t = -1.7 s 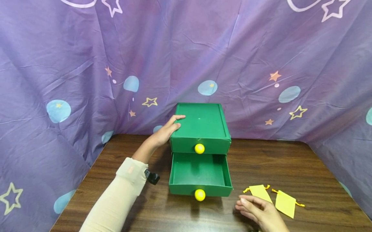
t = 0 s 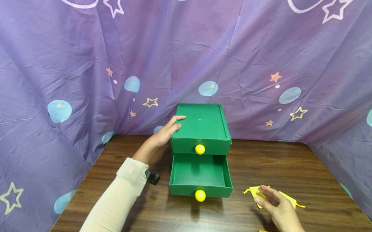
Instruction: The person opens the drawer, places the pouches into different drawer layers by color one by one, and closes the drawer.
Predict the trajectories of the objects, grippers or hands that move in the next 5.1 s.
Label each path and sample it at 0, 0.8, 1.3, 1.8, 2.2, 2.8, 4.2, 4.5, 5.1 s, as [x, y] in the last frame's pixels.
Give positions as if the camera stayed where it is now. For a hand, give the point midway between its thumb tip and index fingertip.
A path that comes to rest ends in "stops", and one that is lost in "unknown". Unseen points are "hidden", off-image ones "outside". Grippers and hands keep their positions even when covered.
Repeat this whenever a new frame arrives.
yellow drawstring pouch: [258, 195] [259, 196] [255, 198] [254, 197] [254, 194] [251, 192] [245, 184] [241, 180] [230, 176]
right hand: [261, 190] [258, 193] [258, 197] [259, 196] [259, 192] [257, 190] [252, 181] [248, 178] [236, 175]

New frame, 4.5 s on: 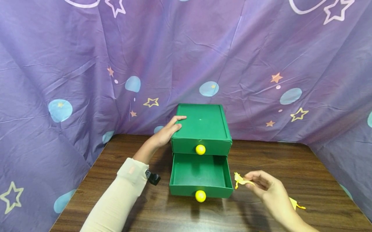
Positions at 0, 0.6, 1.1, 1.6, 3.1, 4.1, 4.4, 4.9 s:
yellow drawstring pouch: [242, 180] [231, 176] [222, 173] [214, 173] [194, 167] [189, 172] [190, 177] [193, 178]
right hand: [248, 179] [237, 176] [228, 175] [221, 173] [201, 166] [195, 171] [195, 172] [194, 169]

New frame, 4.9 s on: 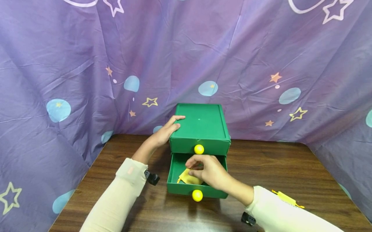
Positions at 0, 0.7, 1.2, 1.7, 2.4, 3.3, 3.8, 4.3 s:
right hand: [193, 169] [197, 168] [204, 166] [212, 167] [228, 170] [238, 172] [246, 174] [253, 175]

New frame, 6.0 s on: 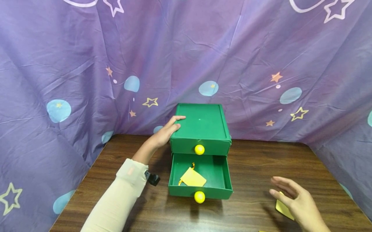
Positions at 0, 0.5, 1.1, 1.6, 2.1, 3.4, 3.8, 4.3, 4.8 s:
yellow drawstring pouch: [284, 206] [284, 206] [284, 206] [284, 206] [284, 207] [281, 203] [279, 201] [275, 198] [271, 195]
right hand: [274, 182] [278, 186] [280, 192] [281, 195] [282, 198] [282, 194] [280, 192] [276, 189] [273, 186]

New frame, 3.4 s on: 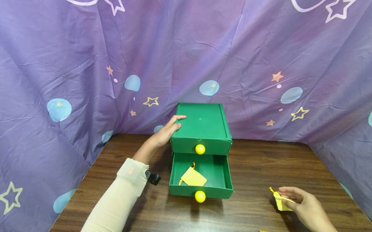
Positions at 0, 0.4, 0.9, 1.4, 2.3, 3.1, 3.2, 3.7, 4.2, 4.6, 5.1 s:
yellow drawstring pouch: [282, 202] [280, 200] [278, 198] [273, 195] [262, 191] [255, 186] [253, 186] [246, 184] [238, 182] [231, 178] [215, 177]
right hand: [283, 194] [281, 192] [277, 188] [274, 185] [263, 181] [255, 177] [254, 176] [247, 174] [239, 173] [231, 171] [216, 170]

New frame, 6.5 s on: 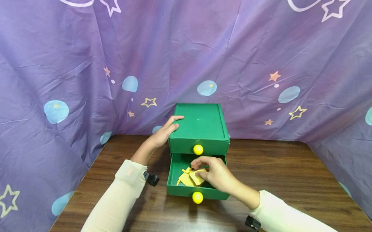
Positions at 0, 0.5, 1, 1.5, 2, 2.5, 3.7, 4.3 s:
right hand: [199, 169] [198, 168] [198, 167] [199, 178] [202, 194] [205, 198] [201, 197] [200, 191]

